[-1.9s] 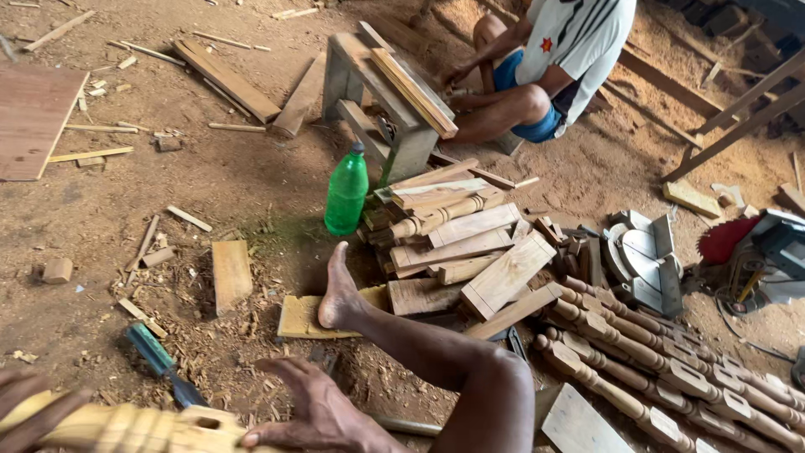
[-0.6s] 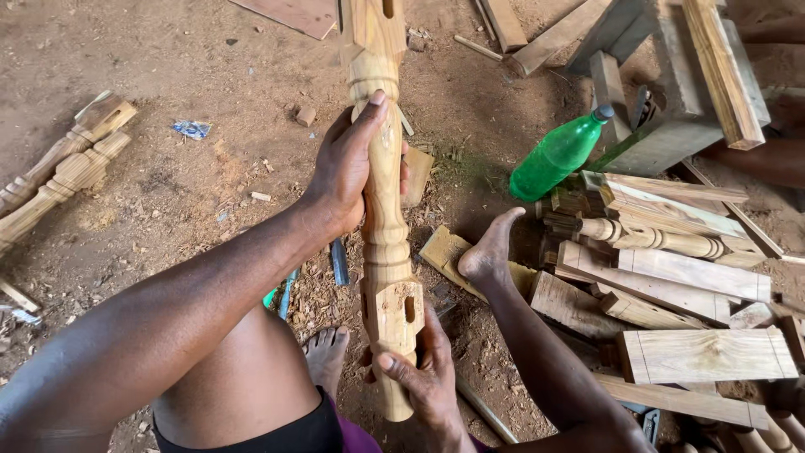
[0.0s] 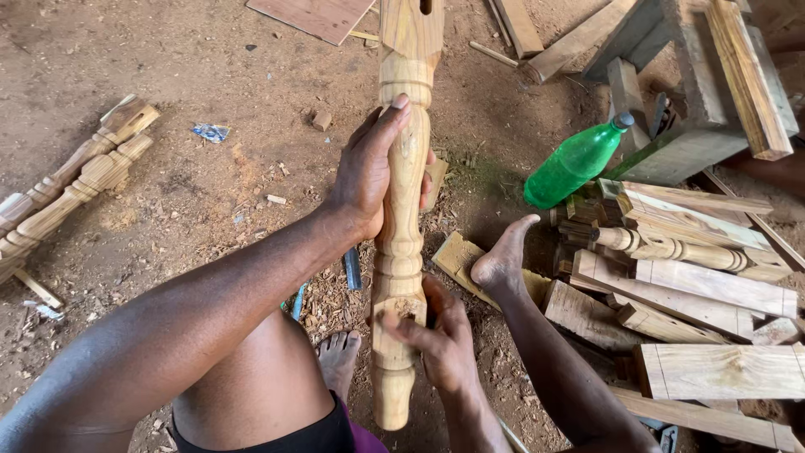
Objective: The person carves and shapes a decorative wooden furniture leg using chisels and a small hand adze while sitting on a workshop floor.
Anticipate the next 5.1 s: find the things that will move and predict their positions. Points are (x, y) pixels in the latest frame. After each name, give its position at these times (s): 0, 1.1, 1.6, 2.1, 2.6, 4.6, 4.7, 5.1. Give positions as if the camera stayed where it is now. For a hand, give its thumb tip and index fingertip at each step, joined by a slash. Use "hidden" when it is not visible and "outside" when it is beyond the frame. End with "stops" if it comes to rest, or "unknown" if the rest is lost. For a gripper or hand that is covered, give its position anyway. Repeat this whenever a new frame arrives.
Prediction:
pale turned wooden leg: (402, 195) (426, 245) (430, 251) (420, 244) (399, 207) hidden hidden hidden
left hand: (403, 103)/(418, 122) (468, 224)/(460, 180) (463, 229)/(452, 186) (440, 205)/(446, 163) (422, 154)/(422, 128) unknown
right hand: (391, 322)/(403, 278) (537, 218)/(513, 241) (542, 218)/(510, 248) (541, 221)/(515, 249) (523, 229)/(497, 239) (557, 238)/(533, 248) (560, 217)/(529, 231) (559, 222)/(522, 239)

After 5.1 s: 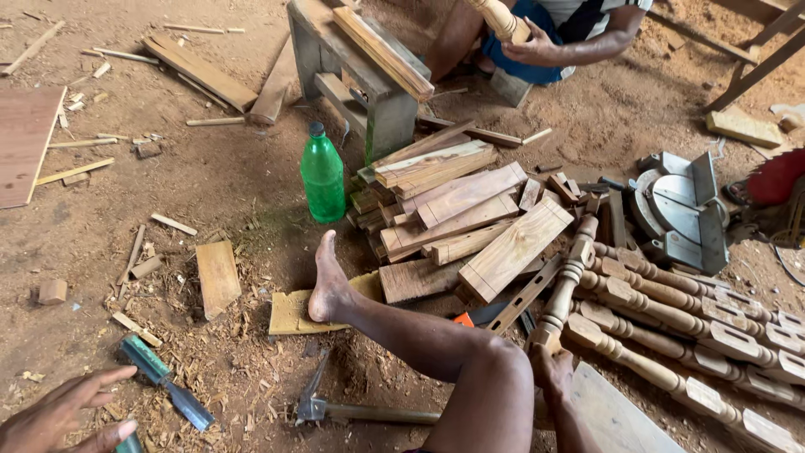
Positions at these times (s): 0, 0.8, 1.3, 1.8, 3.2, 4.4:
two-tone turned wooden leg: (565, 289) (300, 296) (158, 352) (139, 346) (128, 392) (203, 371)
left hand: (131, 419)/(133, 373) (191, 288)/(180, 255) (126, 263)/(125, 257) (95, 262)/(99, 257) (97, 295)/(75, 279) (180, 354)/(99, 285)
right hand: (333, 232)/(326, 258) (358, 410)/(352, 365) (287, 450)/(257, 411) (306, 419)/(253, 423) outside/(278, 409) (314, 245)/(320, 270)

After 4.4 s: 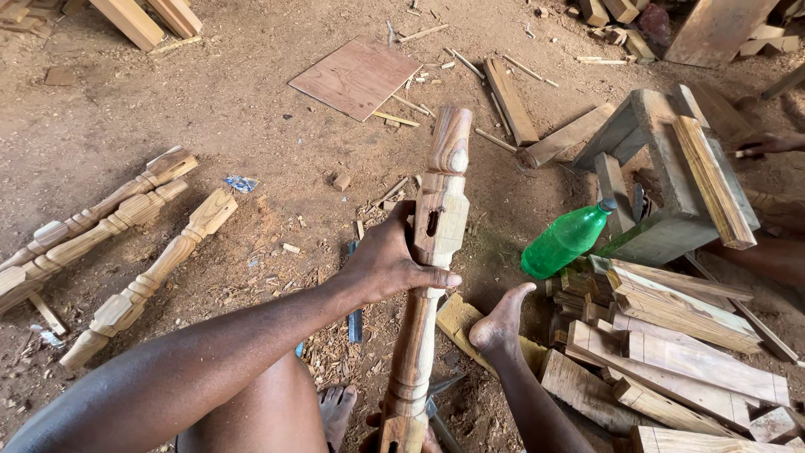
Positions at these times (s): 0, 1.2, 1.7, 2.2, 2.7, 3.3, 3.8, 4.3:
two-tone turned wooden leg: (421, 308) (412, 370) (373, 384) (376, 394) (366, 383) (368, 366) stops
hand adze with wooden handle: (440, 425) (440, 425) (440, 425) (440, 425) (440, 425) (440, 425) (440, 425) (428, 394)
left hand: (456, 287)/(432, 213) (407, 268)/(407, 219) (379, 266)/(381, 212) (353, 249)/(349, 209) (314, 368)/(313, 355) (368, 401)/(369, 389) (362, 353)/(365, 358) (312, 331)/(289, 313)
right hand: (535, 285)/(510, 307) (398, 392)/(415, 385) (366, 412)/(380, 404) (355, 428)/(391, 404) (347, 444)/(356, 435) (368, 441)/(368, 432) (519, 284)/(509, 289) (507, 265)/(498, 288)

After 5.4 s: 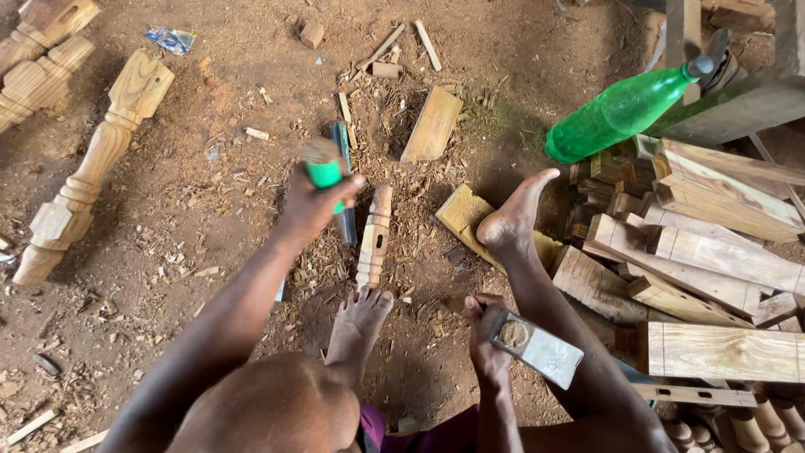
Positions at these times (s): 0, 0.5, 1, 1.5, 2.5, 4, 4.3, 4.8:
chisel with bright green handle: (327, 179) (378, 188) (388, 198) (382, 198) (401, 206) (390, 231) (394, 236) (417, 227)
hand adze with wooden handle: (509, 333) (540, 338) (542, 334) (540, 330) (527, 324) (499, 224) (477, 256) (502, 310)
left hand: (357, 181)/(345, 180) (408, 190)/(394, 186) (419, 202)/(401, 177) (414, 202)/(401, 199) (430, 210)/(420, 207) (413, 237)/(415, 210) (409, 239)/(414, 214) (453, 242)/(440, 227)
right hand: (466, 304)/(477, 311) (517, 311)/(521, 311) (516, 309)/(520, 313) (513, 304)/(516, 308) (496, 294)/(496, 296) (462, 220)/(468, 214) (511, 223)/(539, 202) (499, 210)/(557, 159)

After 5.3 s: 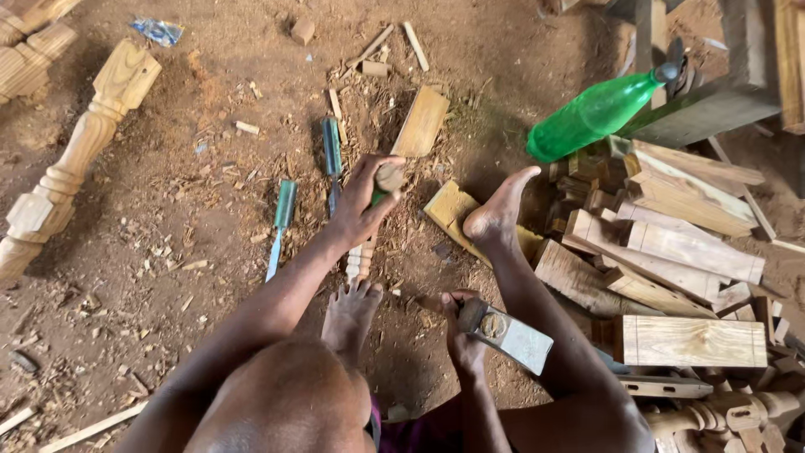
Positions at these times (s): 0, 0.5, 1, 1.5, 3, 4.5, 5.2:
chisel with bright green handle: (385, 185) (377, 184) (412, 184) (380, 160) (381, 198) (392, 207) (388, 201)
hand adze with wooden handle: (481, 322) (482, 326) (483, 325) (480, 321) (432, 219) (476, 222) (465, 226)
left hand: (401, 189)/(395, 164) (407, 181)/(392, 182) (439, 184)/(426, 184) (407, 148)/(397, 152) (406, 207)/(393, 177) (410, 225)/(415, 205) (411, 205)/(404, 179)
right hand: (447, 298)/(448, 303) (447, 303)/(449, 306) (449, 301)/(451, 303) (445, 297)/(447, 302) (430, 252)/(438, 234) (451, 234)/(456, 236) (447, 235)/(458, 212)

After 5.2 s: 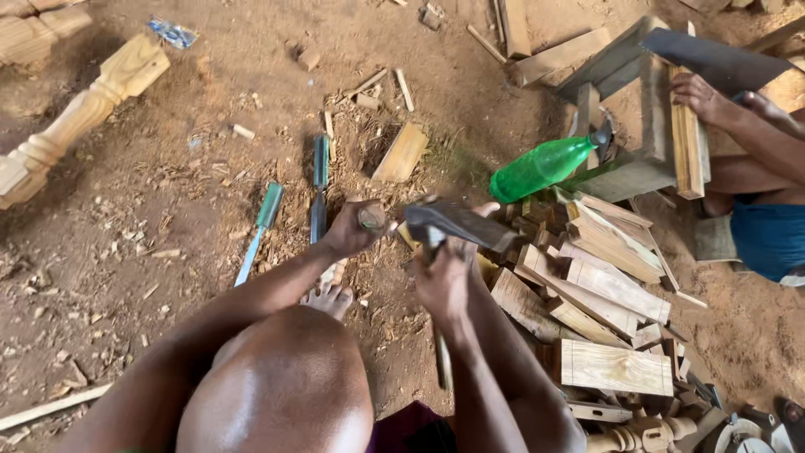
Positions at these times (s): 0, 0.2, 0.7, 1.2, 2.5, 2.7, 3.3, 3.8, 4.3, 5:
chisel with bright green handle: (369, 219) (369, 226) (364, 228) (371, 237) (354, 252) (348, 226) (368, 191) (243, 227) (218, 212) (218, 212)
hand adze with wooden handle: (440, 239) (594, 217) (402, 243) (666, 251) (468, 330) (457, 323) (433, 321) (450, 338) (472, 331) (464, 349)
left hand: (389, 224)/(385, 200) (387, 238)/(384, 232) (385, 243)/(390, 226) (387, 254)/(384, 246) (377, 253)/(363, 250) (371, 248)/(356, 248) (384, 188)/(373, 190) (282, 201)/(252, 192) (325, 200)/(294, 169) (240, 248)/(218, 221)
right hand: (424, 246)/(434, 227) (513, 208)/(506, 234) (411, 258)/(418, 249) (549, 192)/(558, 188) (419, 314)/(415, 315) (425, 307)/(424, 309) (473, 210)/(485, 210) (493, 212)/(479, 225) (480, 212)/(502, 195) (500, 211)/(479, 228)

